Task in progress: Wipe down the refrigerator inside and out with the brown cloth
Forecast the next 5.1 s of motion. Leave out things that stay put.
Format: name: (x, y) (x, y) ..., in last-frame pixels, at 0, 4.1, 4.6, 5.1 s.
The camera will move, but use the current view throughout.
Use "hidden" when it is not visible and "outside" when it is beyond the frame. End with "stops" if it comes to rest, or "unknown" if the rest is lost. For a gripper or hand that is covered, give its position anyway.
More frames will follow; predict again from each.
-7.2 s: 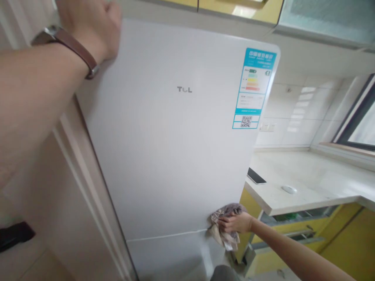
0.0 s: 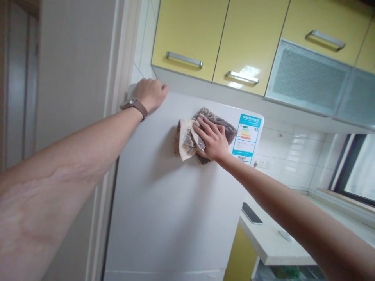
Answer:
brown patterned cloth: (202, 136) hidden (212, 98) (212, 99)

